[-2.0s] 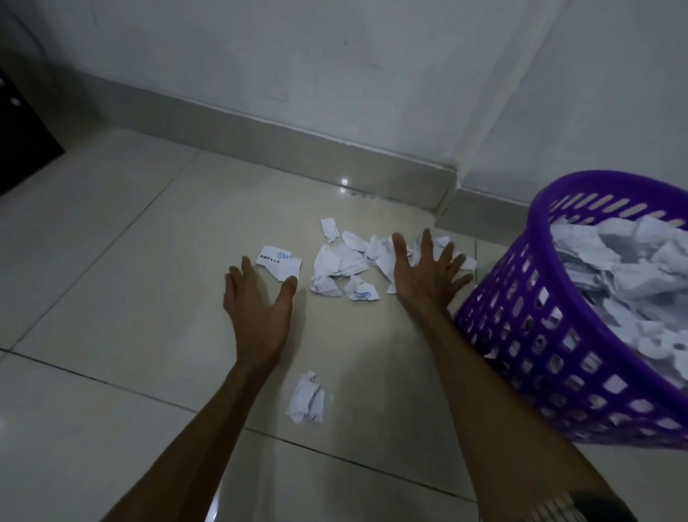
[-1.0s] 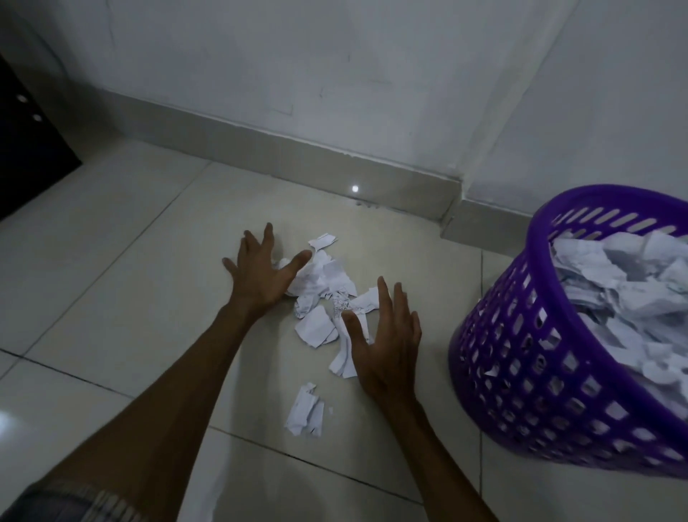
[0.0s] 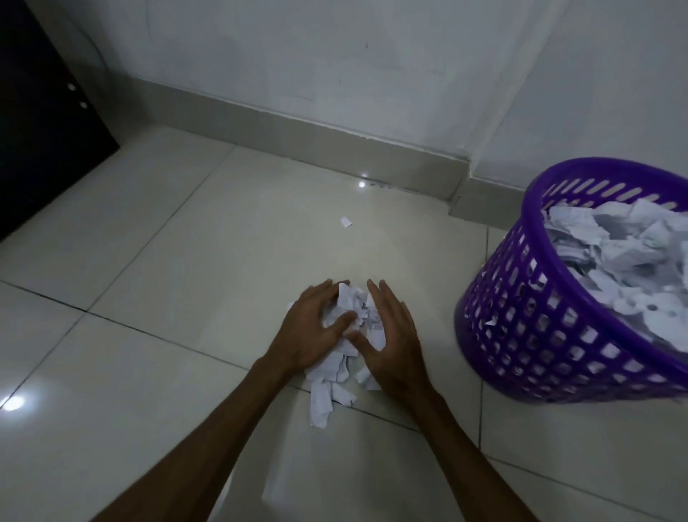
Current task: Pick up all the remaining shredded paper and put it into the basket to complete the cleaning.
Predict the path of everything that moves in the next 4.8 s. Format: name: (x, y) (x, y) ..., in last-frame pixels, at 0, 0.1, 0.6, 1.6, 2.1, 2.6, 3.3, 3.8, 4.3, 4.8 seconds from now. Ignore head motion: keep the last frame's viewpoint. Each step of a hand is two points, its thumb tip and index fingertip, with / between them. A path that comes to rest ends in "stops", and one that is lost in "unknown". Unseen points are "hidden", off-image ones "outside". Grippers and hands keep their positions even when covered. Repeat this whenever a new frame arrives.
bunch of torn white paper: (349, 328) (346, 336) (326, 334) (336, 319) (526, 156) (617, 213) (619, 243) hidden hidden hidden
left hand: (354, 309)/(346, 281) (337, 304)/(336, 279) (316, 338)/(305, 299) (332, 300)/(320, 270) (549, 122)/(513, 85) (631, 216)/(608, 165) (551, 233)/(552, 199) (460, 236)/(452, 201) (308, 275)/(308, 258) (290, 273)/(288, 263)
right hand: (349, 323)/(372, 281) (334, 346)/(367, 287) (297, 377)/(319, 298) (345, 293)/(336, 292) (558, 114)/(527, 119) (612, 205)/(623, 174) (590, 237)/(585, 192) (613, 170)/(598, 145) (377, 292)/(376, 266) (343, 246)/(367, 219)

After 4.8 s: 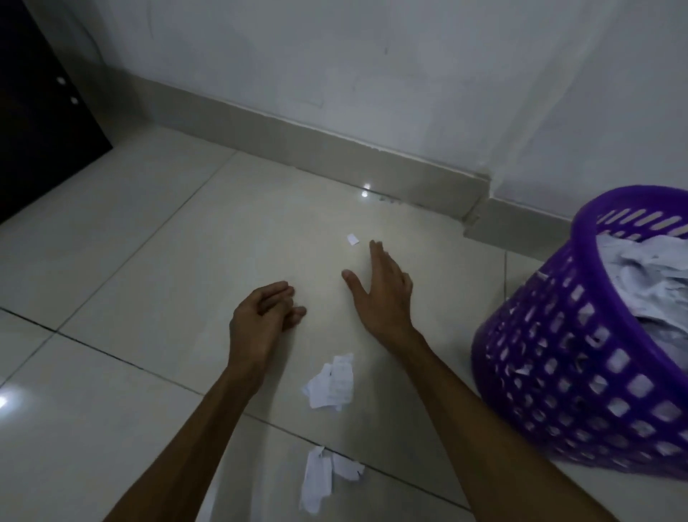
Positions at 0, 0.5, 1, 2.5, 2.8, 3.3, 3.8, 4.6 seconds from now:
folded white paper scraps: (325, 476) (325, 476) (326, 469) (480, 328) outside hidden hidden hidden
wide torn white paper piece: (330, 383) (330, 383) (321, 424) (487, 312) outside hidden hidden hidden
tiny white paper scrap: (351, 239) (334, 305) hidden hidden hidden (439, 353) (439, 353) (377, 448)
left hand: (290, 298)/(288, 286) (298, 314)/(297, 299) (300, 418)/(292, 365) (405, 404)/(401, 363) (519, 378)/(512, 340) (347, 425)/(355, 394) (331, 490)/(332, 470) (340, 458)/(322, 453)
right hand: (350, 268)/(378, 240) (335, 327)/(331, 305) outside/(316, 401) (487, 318)/(481, 303) outside outside (416, 430)/(427, 381) (368, 476)/(373, 427)

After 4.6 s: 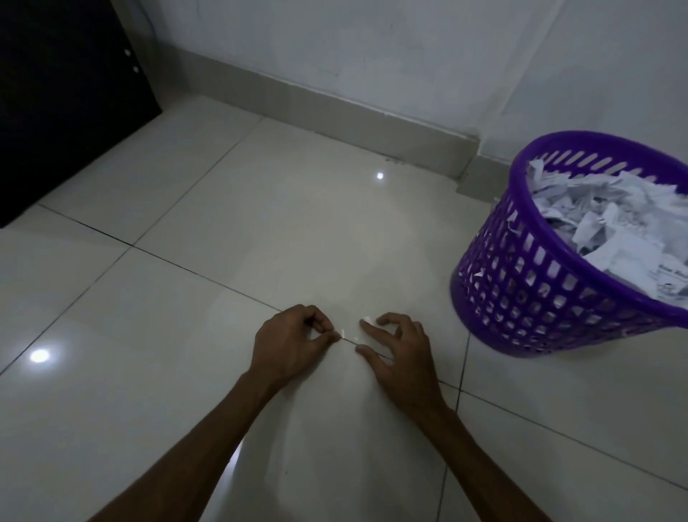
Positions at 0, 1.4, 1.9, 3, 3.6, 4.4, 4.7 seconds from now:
tiny white paper scrap: (367, 321) (343, 331) (395, 291) hidden hidden hidden hidden
left hand: (340, 331)/(327, 329) (337, 324)/(325, 329) (334, 311)/(322, 318) (377, 294)/(381, 291) (369, 332)/(375, 303) (368, 332)/(383, 308) (363, 332)/(385, 306)
right hand: (360, 346)/(365, 318) (350, 332)/(349, 332) (400, 287)/(397, 286) (436, 238)/(432, 226) (398, 323)/(409, 303) (393, 318)/(395, 314) (395, 313)/(393, 312)

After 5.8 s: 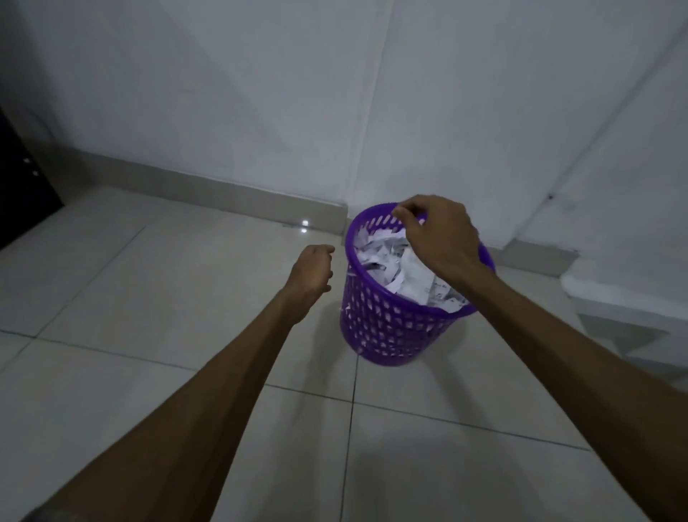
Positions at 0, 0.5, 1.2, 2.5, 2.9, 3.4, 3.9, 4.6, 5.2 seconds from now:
purple plastic basket: (409, 283) (409, 283) (398, 270) outside (59, 44) (98, 108) (167, 167) (171, 209) (178, 224)
left hand: (324, 246)/(329, 246) (351, 225)/(359, 238) (353, 234)/(344, 233) outside outside outside (33, 107)/(59, 115) (48, 150)/(71, 157) (56, 169)/(73, 162)
right hand: (400, 207)/(397, 208) (487, 214)/(490, 210) (451, 220)/(460, 236) outside outside (135, 11)/(129, 19) (197, 80)/(197, 90) (207, 130)/(214, 137) (219, 149)/(225, 156)

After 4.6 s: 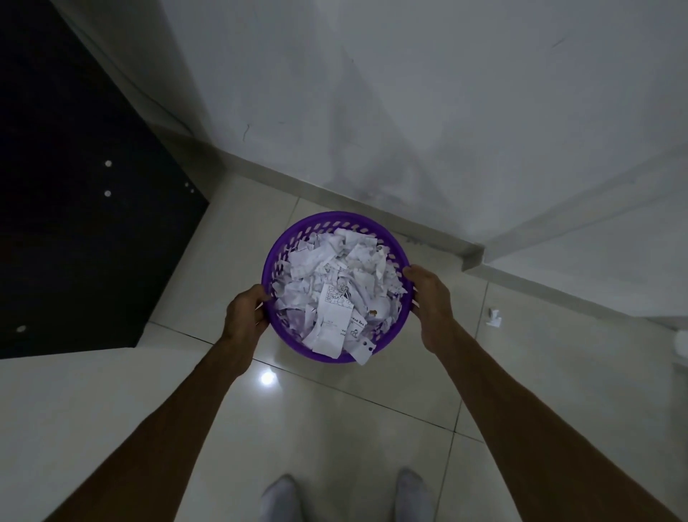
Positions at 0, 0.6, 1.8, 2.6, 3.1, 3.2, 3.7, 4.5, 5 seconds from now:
small crumpled white paper scrap: (493, 317) (493, 317) (493, 317) (493, 317) (486, 326) (486, 331) (476, 323) hidden hidden
left hand: (269, 296)/(280, 287) (275, 308)/(287, 300) (405, 295)/(384, 264) (486, 328)/(477, 308) (481, 331)/(472, 311) (483, 332)/(472, 312) (484, 342)/(464, 314) (304, 322)/(286, 309) (299, 312)/(281, 301)
right hand: (403, 271)/(404, 268) (407, 279)/(405, 273) (453, 299)/(455, 292) (498, 330)/(508, 314) (482, 328)/(481, 322) (479, 330)/(479, 327) (478, 320)/(477, 316) (400, 289)/(409, 278) (390, 278)/(384, 286)

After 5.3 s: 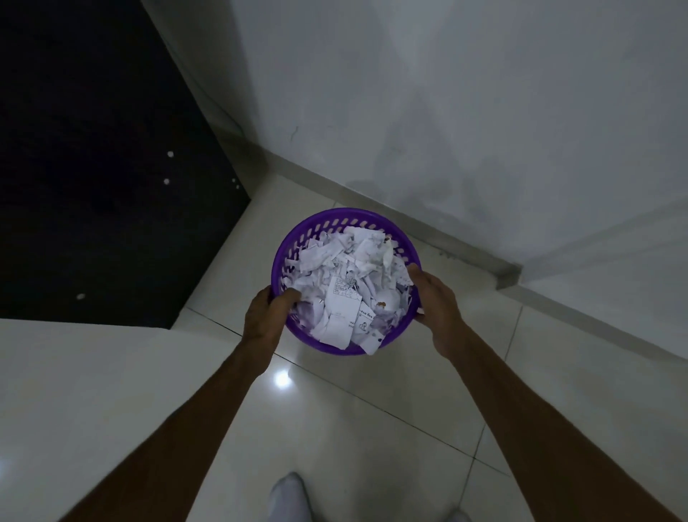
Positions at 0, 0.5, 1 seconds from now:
purple plastic basket: (346, 282) (301, 234) (286, 225)
left hand: (300, 294)/(293, 283) (252, 241)/(248, 231) (240, 230)/(234, 224)
right hand: (409, 265)/(405, 273) (349, 206)/(346, 211) (329, 199)/(329, 198)

